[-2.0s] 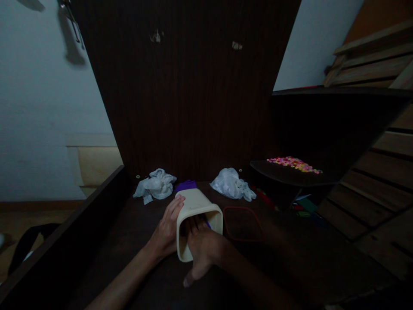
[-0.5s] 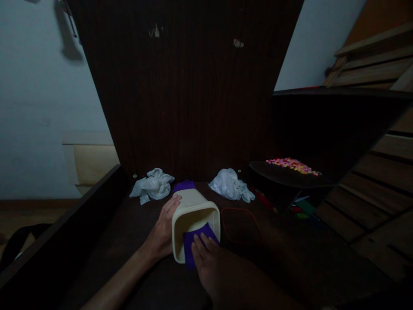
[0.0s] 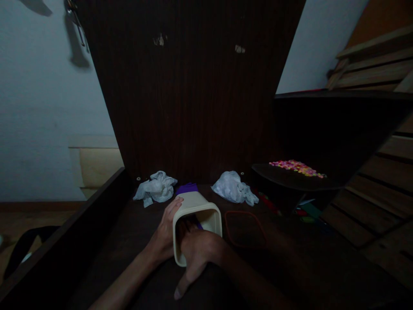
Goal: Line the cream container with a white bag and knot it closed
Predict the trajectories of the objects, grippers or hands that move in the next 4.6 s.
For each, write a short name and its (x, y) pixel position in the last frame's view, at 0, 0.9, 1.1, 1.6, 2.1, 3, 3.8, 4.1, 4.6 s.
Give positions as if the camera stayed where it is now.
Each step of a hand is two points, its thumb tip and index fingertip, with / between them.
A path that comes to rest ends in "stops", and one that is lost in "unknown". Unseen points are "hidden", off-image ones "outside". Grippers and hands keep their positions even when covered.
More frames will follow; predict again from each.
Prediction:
cream plastic container: (197, 223) (190, 219) (192, 218) (191, 211) (193, 216) (197, 225) stops
purple cloth: (198, 226) (182, 235) (185, 235) (197, 226) (206, 232) (206, 237) (200, 229) (194, 247) (201, 224)
left hand: (188, 232)/(182, 206) (176, 227)/(167, 204) (180, 226)/(170, 202) (179, 225)/(169, 205) unknown
right hand: (176, 297)/(179, 248) (168, 257)/(169, 229) (173, 256)/(172, 229) (190, 243)/(184, 228) (200, 250)/(194, 238) (201, 255)/(193, 242) (173, 295)/(179, 251) (185, 266)/(175, 253) (180, 277)/(179, 234)

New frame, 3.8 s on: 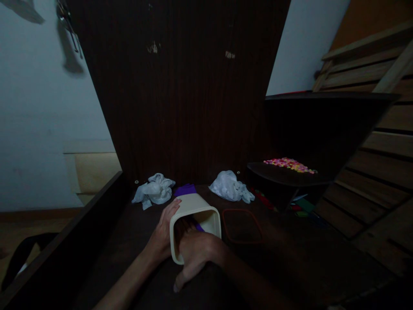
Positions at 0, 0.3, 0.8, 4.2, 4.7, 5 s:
purple cloth: (198, 228) (194, 247) (199, 223) (208, 180) (184, 183) (184, 183)
right hand: (173, 292)/(178, 250) (185, 265)/(174, 252) (180, 275)/(178, 234) (211, 175)/(213, 179) (190, 178)/(189, 181) (197, 185)/(199, 183)

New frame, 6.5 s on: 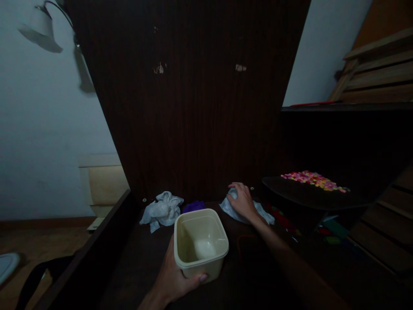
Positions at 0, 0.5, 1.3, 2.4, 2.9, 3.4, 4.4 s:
cream plastic container: (201, 244) (203, 246) (201, 246) (201, 254) stops
white plastic bag: (162, 210) (162, 210) (192, 185) (200, 175) (183, 180) (184, 191) (207, 239)
left hand: (202, 275)/(189, 232) (203, 284)/(190, 231) (202, 278)/(191, 233) (175, 174)/(176, 178) (163, 149)/(163, 162) (195, 169)/(189, 159) (184, 288)/(210, 263)
right hand: (228, 195)/(227, 188) (178, 207)/(172, 200) (197, 161)/(198, 170) (225, 136)/(220, 152) (217, 178)/(218, 180) (198, 180)/(199, 152) (255, 227)/(237, 229)

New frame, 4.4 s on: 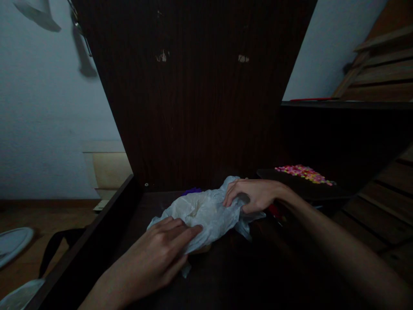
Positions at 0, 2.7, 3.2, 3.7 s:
white plastic bag: (201, 215) (183, 237) (180, 226) (188, 243)
left hand: (181, 249)/(203, 232) (207, 286)/(215, 284) (207, 270)/(210, 272) (184, 205)/(189, 194)
right hand: (243, 209)/(228, 210) (180, 236)/(187, 232) unknown

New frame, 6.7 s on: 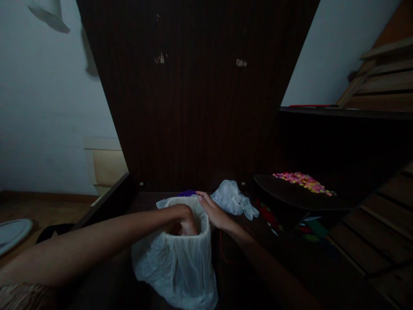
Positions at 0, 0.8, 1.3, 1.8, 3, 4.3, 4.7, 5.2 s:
red-brown square rim: (237, 247) (237, 247) (237, 247) (237, 247) (250, 233) (183, 214) (184, 215) (186, 216)
right hand: (199, 196)/(194, 193) (198, 195)/(194, 193) (198, 195)/(194, 194) (201, 195)/(198, 192) (252, 255)/(248, 215) (189, 238)/(194, 190) (196, 238)/(196, 195) (196, 241)/(196, 196)

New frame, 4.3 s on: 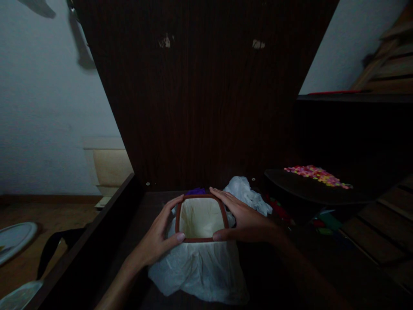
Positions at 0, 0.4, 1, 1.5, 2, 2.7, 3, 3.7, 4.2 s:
red-brown square rim: (201, 218) (203, 219) (204, 220) (203, 219) (204, 221) (204, 221) (204, 221) (222, 201) (203, 204)
left hand: (184, 234)/(183, 199) (185, 239)/(184, 200) (186, 240)/(185, 202) (186, 240)/(185, 202) (184, 235)/(181, 206) (192, 249)/(181, 199) (195, 247)/(180, 198) (184, 242)/(173, 191) (176, 220)/(181, 214)
right hand: (212, 244)/(208, 190) (218, 244)/(210, 195) (218, 247)/(210, 196) (218, 248)/(210, 197) (223, 244)/(219, 196) (215, 250)/(211, 192) (214, 255)/(205, 198) (249, 236)/(221, 186) (241, 206)/(220, 191)

